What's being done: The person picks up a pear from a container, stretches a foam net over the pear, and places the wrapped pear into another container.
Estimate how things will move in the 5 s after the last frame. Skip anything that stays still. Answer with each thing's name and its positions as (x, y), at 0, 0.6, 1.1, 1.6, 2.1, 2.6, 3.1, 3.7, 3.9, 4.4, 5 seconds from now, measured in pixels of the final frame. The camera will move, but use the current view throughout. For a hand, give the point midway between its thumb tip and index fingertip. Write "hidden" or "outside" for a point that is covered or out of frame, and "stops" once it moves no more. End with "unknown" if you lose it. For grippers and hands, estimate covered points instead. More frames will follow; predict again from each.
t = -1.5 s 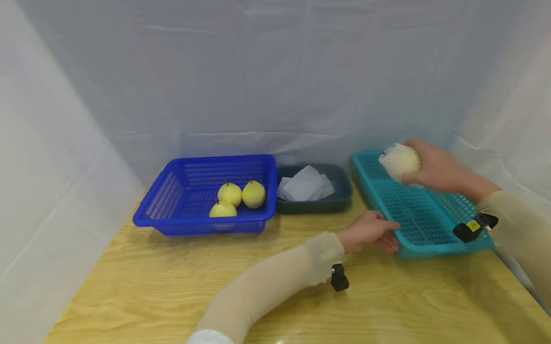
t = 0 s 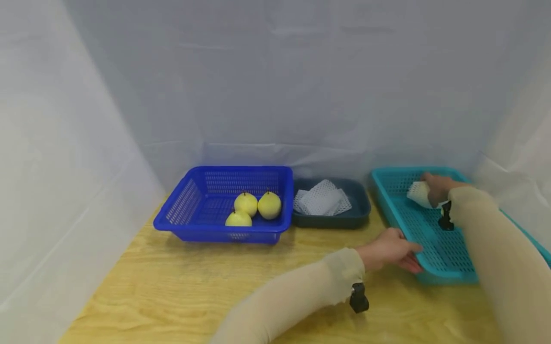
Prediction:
pear wrapped in white foam net: (424, 194) (423, 197) (427, 198) (425, 199) (426, 201) (437, 205) stops
left hand: (408, 246) (409, 249) (409, 249) (410, 250) (410, 250) (410, 249) (408, 249) (403, 251) (398, 251) (379, 255) (343, 253)
right hand: (416, 190) (414, 192) (417, 194) (412, 194) (410, 197) (399, 194) (392, 195) (389, 211) (389, 216) (384, 228) (370, 237)

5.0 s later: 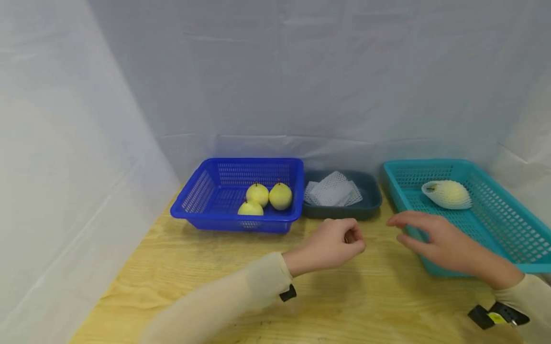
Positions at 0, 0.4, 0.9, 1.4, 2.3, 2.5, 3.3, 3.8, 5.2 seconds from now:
left hand: (352, 242) (315, 235) (271, 219) (225, 204) (181, 196) (178, 195) (179, 205) stops
right hand: (380, 228) (377, 233) (373, 237) (370, 240) (368, 244) (367, 243) (325, 234) (294, 205) (264, 185)

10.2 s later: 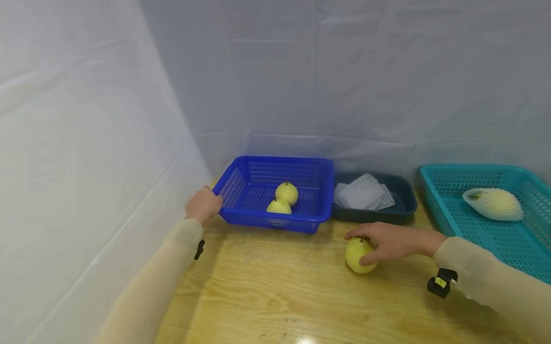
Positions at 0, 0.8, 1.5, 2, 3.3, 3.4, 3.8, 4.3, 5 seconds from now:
left hand: (210, 196) (263, 189) (316, 228) (324, 241) (325, 252) (325, 252) (322, 253) (324, 251) (330, 229)
right hand: (342, 246) (345, 246) (349, 246) (359, 230) (351, 188) (351, 189) (354, 185) (359, 177) (361, 191)

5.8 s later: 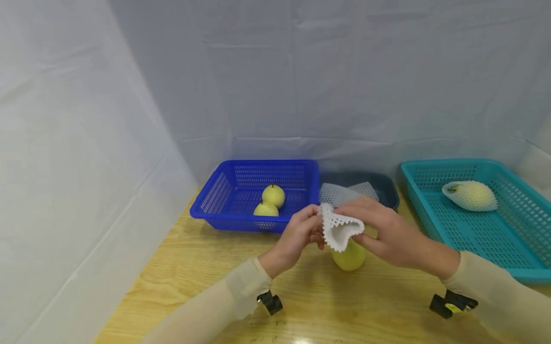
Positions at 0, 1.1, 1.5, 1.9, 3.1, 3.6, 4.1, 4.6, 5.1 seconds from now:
white foam net sleeve: (340, 228) (347, 236) (352, 242) (353, 243) (349, 251) stops
left hand: (317, 217) (326, 226) (328, 231) (327, 234) (322, 243) (320, 238) (330, 241) (341, 251) (337, 250)
right hand: (332, 222) (341, 210) (345, 216) (347, 220) (346, 231) (350, 233) (348, 236) (342, 251) (342, 244)

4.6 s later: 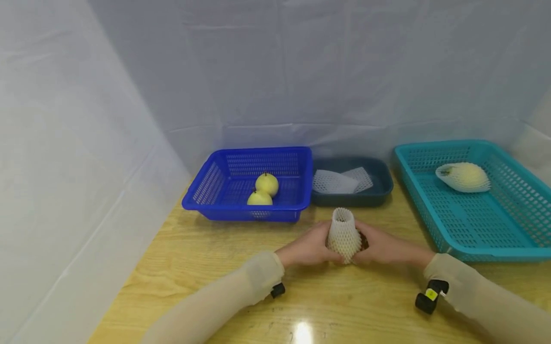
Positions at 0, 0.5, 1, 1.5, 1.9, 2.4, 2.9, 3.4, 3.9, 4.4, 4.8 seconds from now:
yellow pear: (344, 242) (344, 240) (343, 226) (340, 226) (339, 225) (344, 223) (348, 213) (341, 217) (346, 220) (345, 212) (339, 216)
white foam net sleeve: (343, 237) (343, 236) (343, 223) (340, 223) (339, 222) (344, 221) (348, 209) (341, 213) (345, 216) (345, 208) (339, 211)
left hand: (335, 239) (331, 238) (335, 226) (330, 225) (328, 228) (330, 224) (331, 214) (332, 215) (331, 218) (333, 213) (328, 213)
right hand: (336, 238) (337, 231) (337, 225) (332, 225) (335, 220) (336, 217) (339, 206) (341, 204) stops

